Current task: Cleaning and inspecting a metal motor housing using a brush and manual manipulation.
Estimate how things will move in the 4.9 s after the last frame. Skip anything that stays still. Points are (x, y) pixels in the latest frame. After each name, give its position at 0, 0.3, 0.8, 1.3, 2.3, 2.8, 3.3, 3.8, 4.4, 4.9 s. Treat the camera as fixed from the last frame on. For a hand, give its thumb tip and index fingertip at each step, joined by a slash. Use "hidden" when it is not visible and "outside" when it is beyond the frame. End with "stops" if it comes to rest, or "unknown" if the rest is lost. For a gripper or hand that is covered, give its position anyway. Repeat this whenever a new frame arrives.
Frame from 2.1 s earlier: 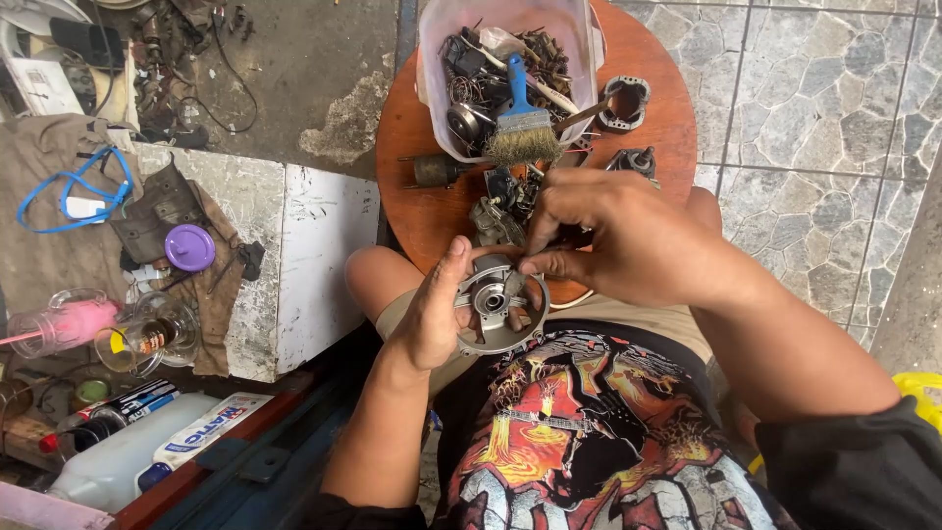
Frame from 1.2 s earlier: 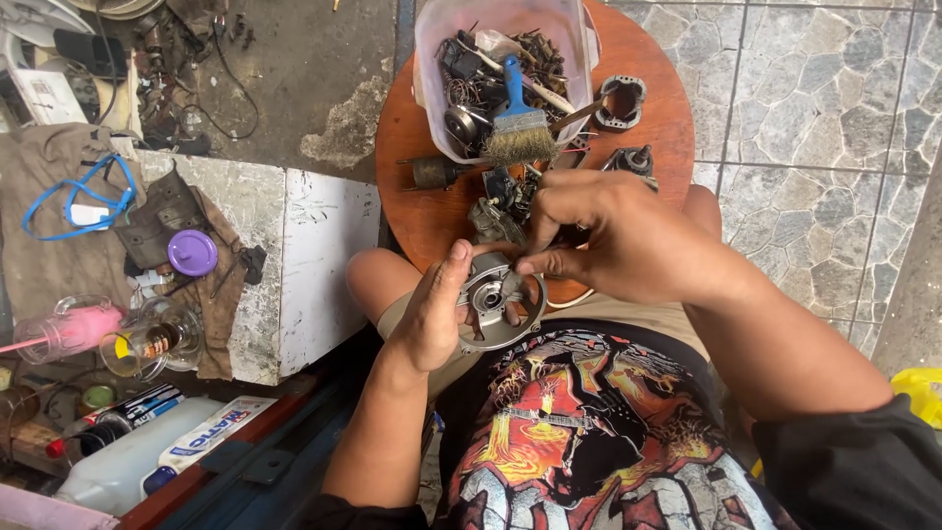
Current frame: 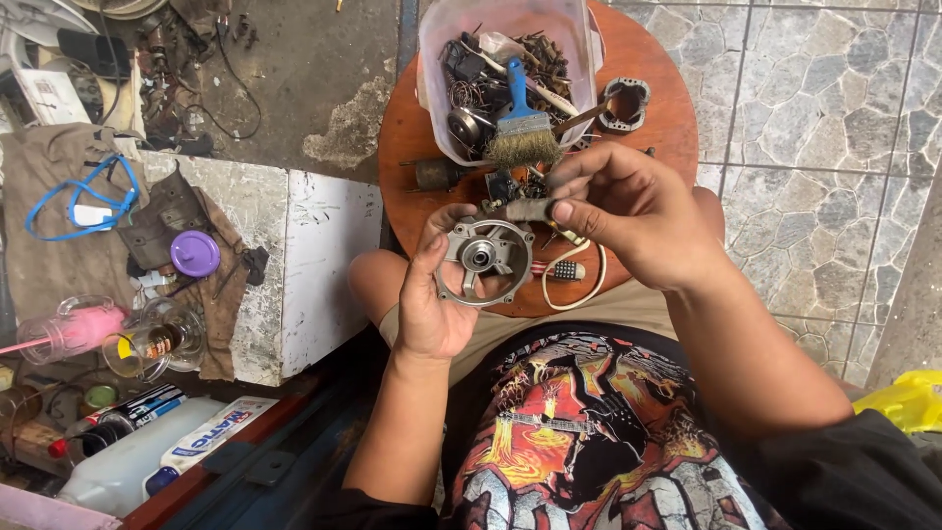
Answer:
round silver motor housing: (483, 262) (465, 251) (465, 253) (445, 237) (429, 247) (433, 249) (443, 230) (457, 254) (469, 253) (469, 266)
small folded sandpaper strip: (530, 211) (513, 233) (500, 235) (485, 266) (475, 277) (465, 288) (513, 227) (506, 236) (529, 214) (502, 248)
left hand: (443, 239)/(472, 207) (416, 227)/(450, 200) (408, 233)/(437, 210) (380, 231)/(411, 204) (363, 264)/(378, 222) (367, 263)/(390, 224) (378, 231)/(398, 177) (393, 247)/(422, 200) (415, 238)/(454, 192) (406, 244)/(454, 204)
right hand: (550, 213)/(556, 182) (528, 241)/(540, 220) (502, 236)/(522, 232) (496, 263)/(516, 258) (477, 275)/(504, 280) (470, 289)/(499, 291) (532, 242)/(547, 226) (505, 235)/(525, 228) (540, 220)/(548, 205) (509, 246)/(529, 241)

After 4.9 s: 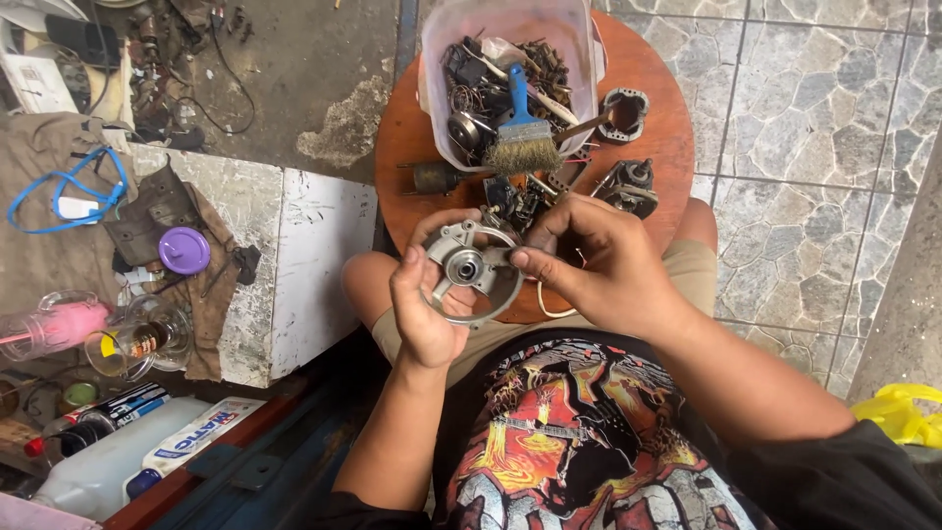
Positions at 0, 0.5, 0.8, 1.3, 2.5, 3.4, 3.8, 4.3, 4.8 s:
round silver motor housing: (469, 272) (463, 272) (470, 278) (468, 276) (505, 300) (509, 306) (480, 272) (499, 266) (494, 264)
small folded sandpaper strip: (505, 256) (502, 265) (505, 268) (515, 276) (510, 265) (496, 276) (558, 206) (515, 229) (521, 234)
left hand: (407, 249)/(456, 210) (398, 247)/(459, 211) (419, 252)/(470, 220) (409, 247)/(471, 216) (459, 244)/(523, 251) (474, 243)/(538, 247) (418, 234)/(485, 217) (471, 248)/(486, 217) (458, 250)/(478, 214)
right hand: (512, 255)/(533, 250) (510, 267)/(531, 260) (514, 271)/(530, 264) (531, 279)/(549, 269) (516, 264)/(525, 254) (502, 273)/(510, 266) (584, 211)/(598, 199) (525, 235)/(536, 218) (523, 238)/(533, 229)

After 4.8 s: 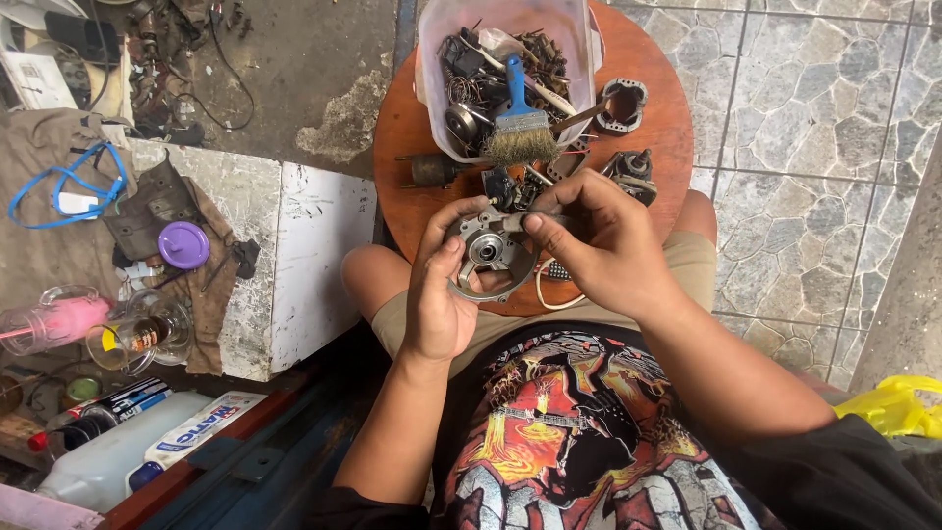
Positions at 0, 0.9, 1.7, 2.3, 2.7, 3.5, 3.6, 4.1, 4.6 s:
round silver motor housing: (490, 253) (496, 265) (499, 291) (494, 290) (480, 284) (492, 297) (488, 290) (500, 294) (484, 268)
small folded sandpaper strip: (517, 222) (513, 233) (503, 260) (512, 258) (554, 191) (523, 263) (519, 261) (509, 266) (578, 154)
left hand: (454, 239)/(474, 203) (460, 236)/(493, 209) (463, 236)/(505, 235) (461, 239)/(502, 238) (435, 229)/(495, 238) (468, 237)/(501, 240) (460, 232)/(506, 236) (455, 233)/(501, 237) (441, 225)/(489, 208)
right hand: (518, 227)/(528, 217) (514, 238)/(518, 225) (510, 270)/(518, 256) (519, 264)/(529, 254) (569, 194)/(586, 188) (526, 271)/(537, 254) (525, 268)/(536, 250) (516, 278)/(529, 261) (588, 161)/(602, 145)

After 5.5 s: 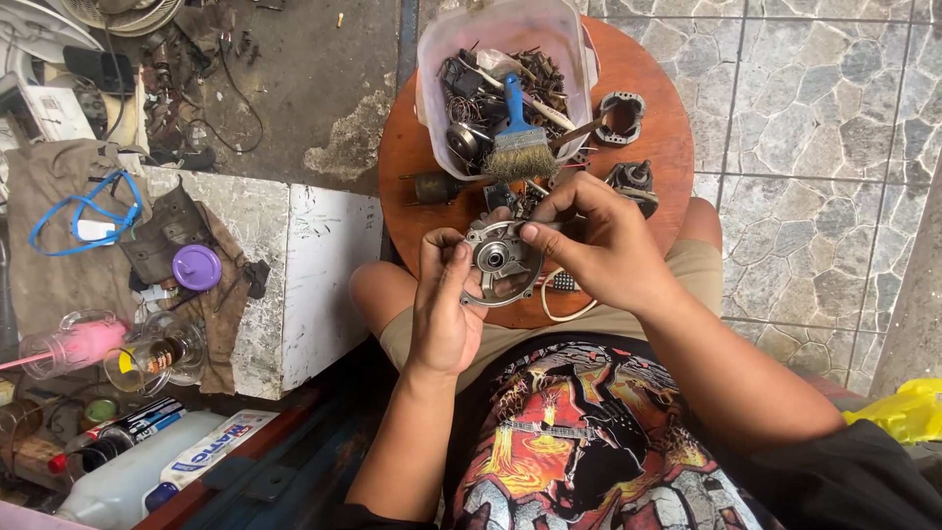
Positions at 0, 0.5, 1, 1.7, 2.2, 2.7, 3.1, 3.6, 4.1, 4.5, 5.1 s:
round silver motor housing: (500, 262) (508, 267) (511, 273) (510, 274) (518, 270) (516, 267) (482, 261) (499, 260) (486, 278) stops
small folded sandpaper strip: (523, 228) (530, 229) (534, 231) (532, 235) (503, 238) (501, 239) (565, 187) (535, 215) (523, 243) (521, 256) (515, 264)
left hand: (461, 243)/(462, 231) (482, 258)/(483, 247) (490, 264)/(489, 251) (481, 266)/(481, 253) (482, 272)/(481, 259) (484, 265)/(481, 246) (425, 262)/(431, 233) (447, 266)/(454, 229) (454, 256)/(466, 228) (453, 255)/(471, 230) (434, 269)/(454, 241)
right hand: (524, 235)/(538, 223) (516, 230)/(531, 222) (515, 232)/(531, 224) (515, 239)/(534, 231) (506, 241)/(523, 235) (508, 240)/(527, 232) (567, 196)/(583, 190) (523, 228)/(532, 218) (511, 242)/(526, 235) (522, 260)/(532, 253) (520, 259)/(533, 254)

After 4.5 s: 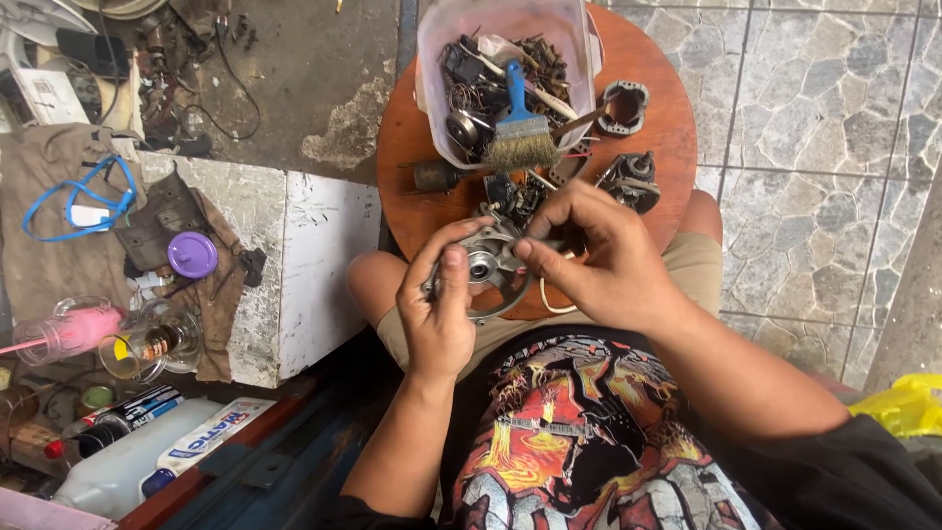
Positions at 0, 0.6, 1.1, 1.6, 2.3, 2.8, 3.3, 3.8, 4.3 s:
round silver motor housing: (481, 269) (481, 267) (462, 235) (477, 250) (471, 261) (478, 261) (479, 266) (472, 266) (467, 268)
small folded sandpaper strip: (521, 244) (514, 252) (535, 229) (524, 224) (508, 234) (515, 232) (507, 253) (506, 268) (504, 275)
left hand: (452, 242)/(470, 217) (432, 257)/(452, 228) (407, 231)/(411, 176) (434, 238)/(457, 205) (424, 243)/(446, 208) (430, 242)/(454, 207) (429, 248)/(456, 213) (425, 259)/(450, 218) (414, 262)/(442, 219)
right hand: (522, 248)/(532, 241) (520, 246)/(534, 241) (540, 229)/(538, 214) (524, 234)/(522, 218) (509, 241)/(524, 227) (513, 237)/(531, 230) (515, 250)/(534, 238) (514, 273)/(531, 258) (512, 282)/(532, 270)

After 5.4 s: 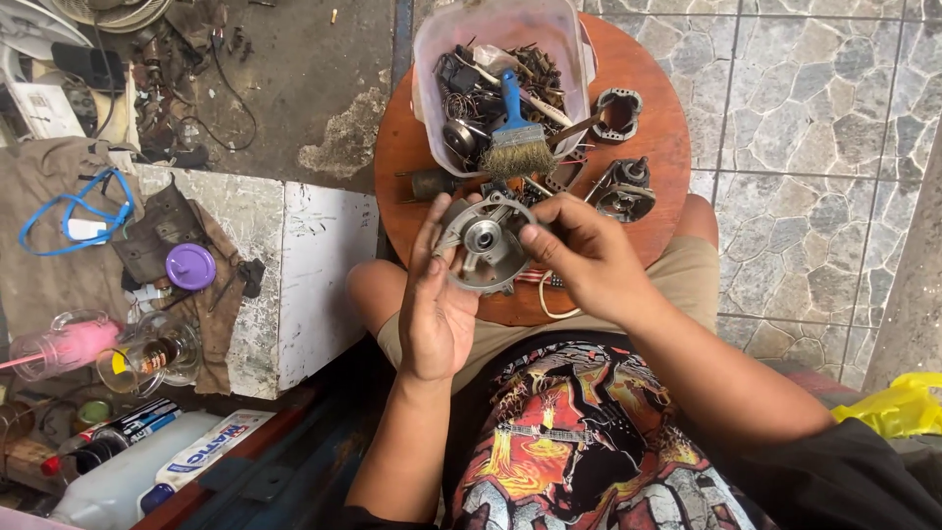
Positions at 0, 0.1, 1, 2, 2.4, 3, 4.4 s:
round silver motor housing: (487, 243) (502, 248) (502, 246) (481, 263) (501, 282) (487, 281) (493, 266)
left hand: (436, 261)/(442, 199) (444, 261)/(457, 210) (450, 249)/(472, 233) (430, 244)/(463, 214) (471, 258)/(497, 240) (449, 254)/(480, 244) (491, 270)/(468, 219)
right hand: (523, 235)/(519, 235) (523, 232)/(520, 236) (533, 235)/(533, 210) (532, 245)/(539, 233) (519, 242)/(531, 235) (510, 249)/(521, 237) (521, 238)/(519, 221)

